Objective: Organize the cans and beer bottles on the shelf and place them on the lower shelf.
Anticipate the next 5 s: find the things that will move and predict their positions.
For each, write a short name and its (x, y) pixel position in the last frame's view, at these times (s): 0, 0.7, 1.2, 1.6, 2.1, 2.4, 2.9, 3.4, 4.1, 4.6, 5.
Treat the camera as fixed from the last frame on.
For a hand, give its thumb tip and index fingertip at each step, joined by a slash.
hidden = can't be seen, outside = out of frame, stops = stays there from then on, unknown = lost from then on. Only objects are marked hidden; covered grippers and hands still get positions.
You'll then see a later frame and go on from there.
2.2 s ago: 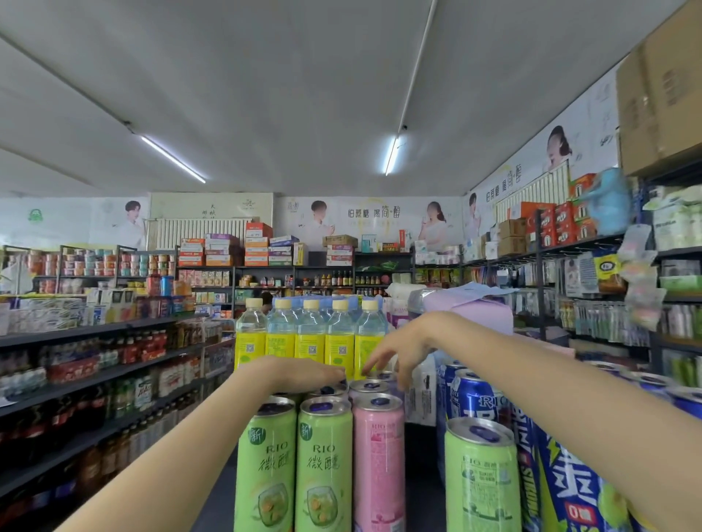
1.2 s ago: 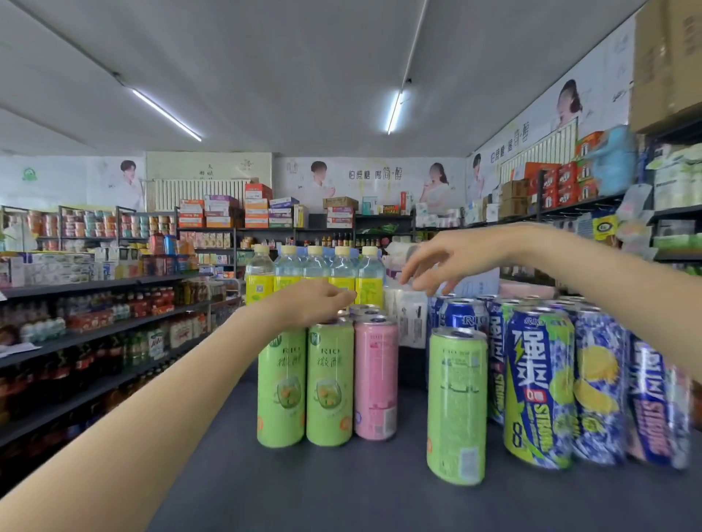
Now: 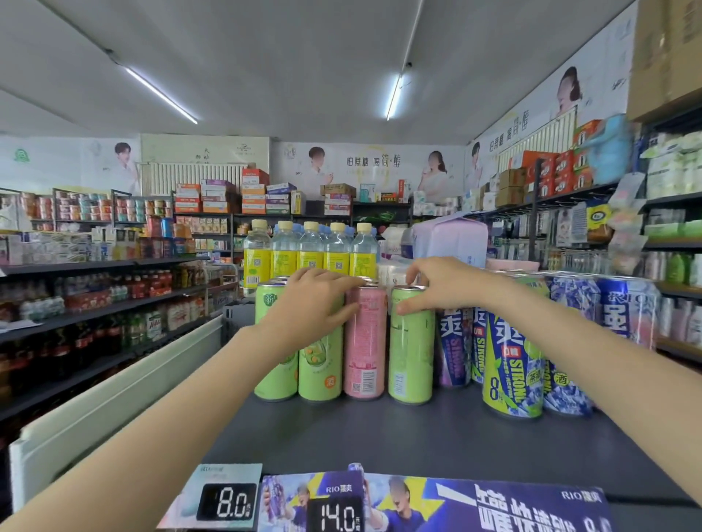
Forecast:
green RIO can: (411, 344) (393, 322) (241, 352) (244, 351) (229, 341) (230, 340) (236, 338) (233, 338) (234, 338) (228, 335) (227, 337)
green RIO can: (320, 356) (320, 356) (320, 356) (321, 342) stops
left hand: (359, 300)/(366, 272) (245, 278)/(250, 249) (204, 384)/(215, 329) (247, 396)/(230, 333) (242, 377)/(210, 334) (241, 374)/(209, 323) (246, 373)/(219, 328) (250, 372)/(212, 331) (246, 377)/(225, 336) (271, 382)/(229, 293) (272, 385)/(235, 297)
right hand: (393, 308)/(404, 281) (352, 271)/(374, 242) (186, 304)/(243, 286) (281, 295)/(286, 283) (271, 306)/(259, 279) (268, 305)/(269, 283) (269, 305)/(270, 280) (272, 303)/(271, 281) (262, 302)/(273, 281) (313, 306)/(308, 288) (322, 295)/(319, 276)

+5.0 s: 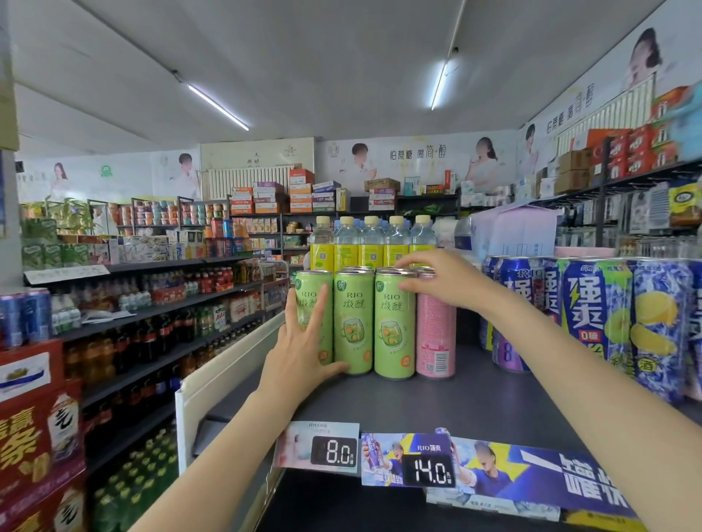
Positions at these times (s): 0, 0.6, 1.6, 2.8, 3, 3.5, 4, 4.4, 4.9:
green and blue RIO Strong can: (596, 318) (596, 318) (596, 318) (596, 318) (596, 318) (596, 318) (584, 336) (586, 326) (605, 326)
peach RIO Strong can: (697, 324) (697, 324) (697, 324) (697, 324) (697, 324) (697, 324) outside outside outside
left hand: (353, 361)/(322, 282) (350, 359)/(322, 281) (350, 359)/(322, 281) (349, 360)/(319, 282) (339, 339)/(323, 275) (649, 340)/(515, 257) (620, 358)/(539, 304) (621, 343)/(534, 286) (643, 349)/(568, 301)
right hand: (397, 281)/(392, 264) (419, 340)/(444, 309) (433, 363)/(437, 325) (398, 357)/(453, 294) (437, 336)/(481, 284) (683, 312)/outside (661, 361)/outside (657, 353)/outside (676, 342)/outside

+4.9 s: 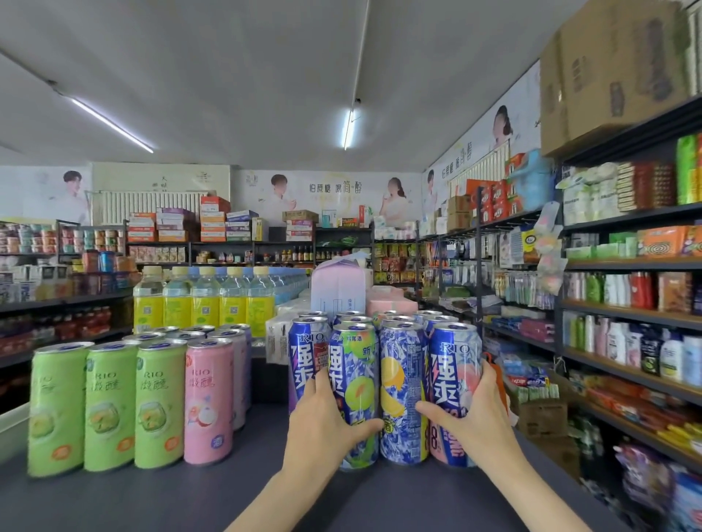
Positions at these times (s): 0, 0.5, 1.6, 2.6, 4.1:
purple RIO Strong can: (308, 356) (308, 356) (311, 379) (310, 387) (307, 378)
lemon RIO Strong can: (404, 393) (404, 393) (404, 393) (407, 378) (404, 380)
left hand: (387, 415)/(339, 367) (391, 412)/(334, 366) (329, 408)/(284, 345) (328, 440)/(280, 354) (361, 444)/(278, 365)
right hand: (410, 406)/(470, 354) (432, 400)/(486, 353) (355, 424)/(376, 333) (343, 418)/(365, 335) (409, 430)/(489, 364)

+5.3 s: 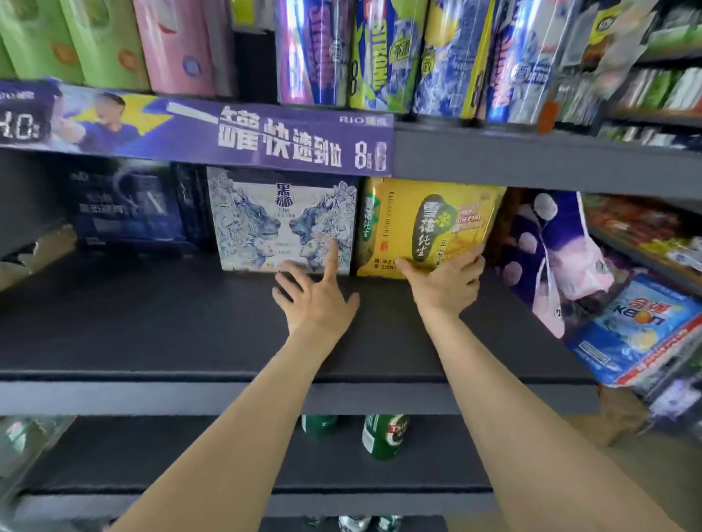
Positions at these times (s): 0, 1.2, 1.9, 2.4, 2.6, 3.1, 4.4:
blue and red RIO Strong can: hidden hidden (415, 352) (417, 321) (436, 350) outside outside
green Tsingtao can with red top: hidden (388, 402) (388, 402) (388, 398) (388, 398) (387, 431) (387, 431)
left hand: (357, 284)/(327, 232) (323, 459)/(306, 424) (340, 434)/(320, 408) (403, 446)/(370, 393) (402, 446)/(367, 389) (347, 452)/(357, 415) (313, 97)/outside
right hand: (395, 255)/(482, 245) (372, 456)/(412, 409) (419, 394)/(430, 386) (400, 341)/(422, 320) (416, 369)/(442, 342) outside/(525, 491) (289, 17)/outside

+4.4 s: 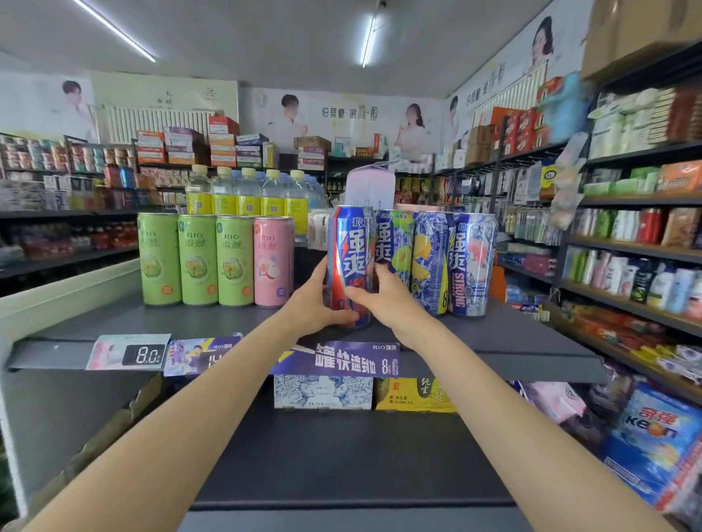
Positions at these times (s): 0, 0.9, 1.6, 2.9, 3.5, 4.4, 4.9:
green Snow beer can: outside outside outside outside outside (355, 518) (358, 519)
left hand: (355, 322)/(337, 258) (361, 301)/(316, 257) (390, 293)/(319, 253) (392, 293)/(325, 253) (314, 364)/(325, 333) outside/(332, 517) outside/(335, 517)
right hand: (344, 288)/(355, 269) (404, 284)/(454, 242) (427, 284)/(451, 272) (424, 279)/(499, 254) (437, 306)/(479, 271) outside/(411, 531) outside

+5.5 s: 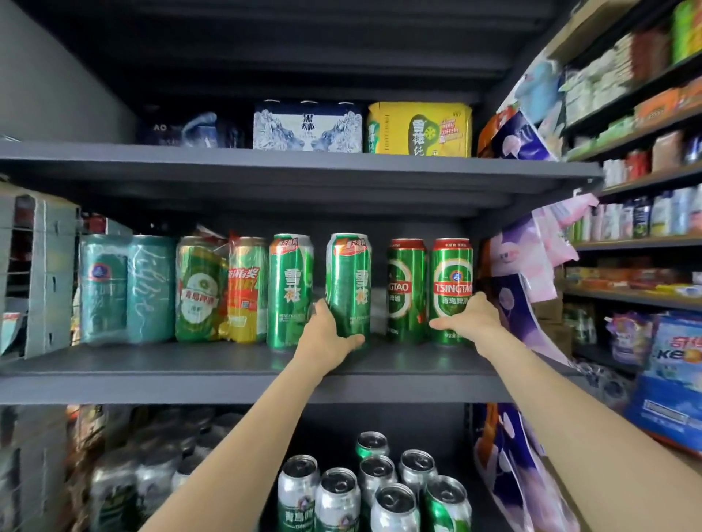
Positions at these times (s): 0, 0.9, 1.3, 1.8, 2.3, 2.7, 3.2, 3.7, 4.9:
left hand: (362, 333)/(319, 293) (359, 326)/(316, 292) (358, 327)/(316, 293) (356, 326)/(317, 293) (361, 329)/(327, 296) (374, 327)/(326, 282) (369, 327)/(329, 285) (297, 306)/(276, 263) (313, 326)/(272, 268)
right hand: (429, 323)/(467, 303) (377, 313)/(417, 295) (384, 315)/(417, 289) (387, 325)/(417, 294) (395, 304)/(423, 277) (435, 326)/(470, 305) (426, 327)/(454, 306) (399, 308)/(420, 261) (331, 330)/(356, 296)

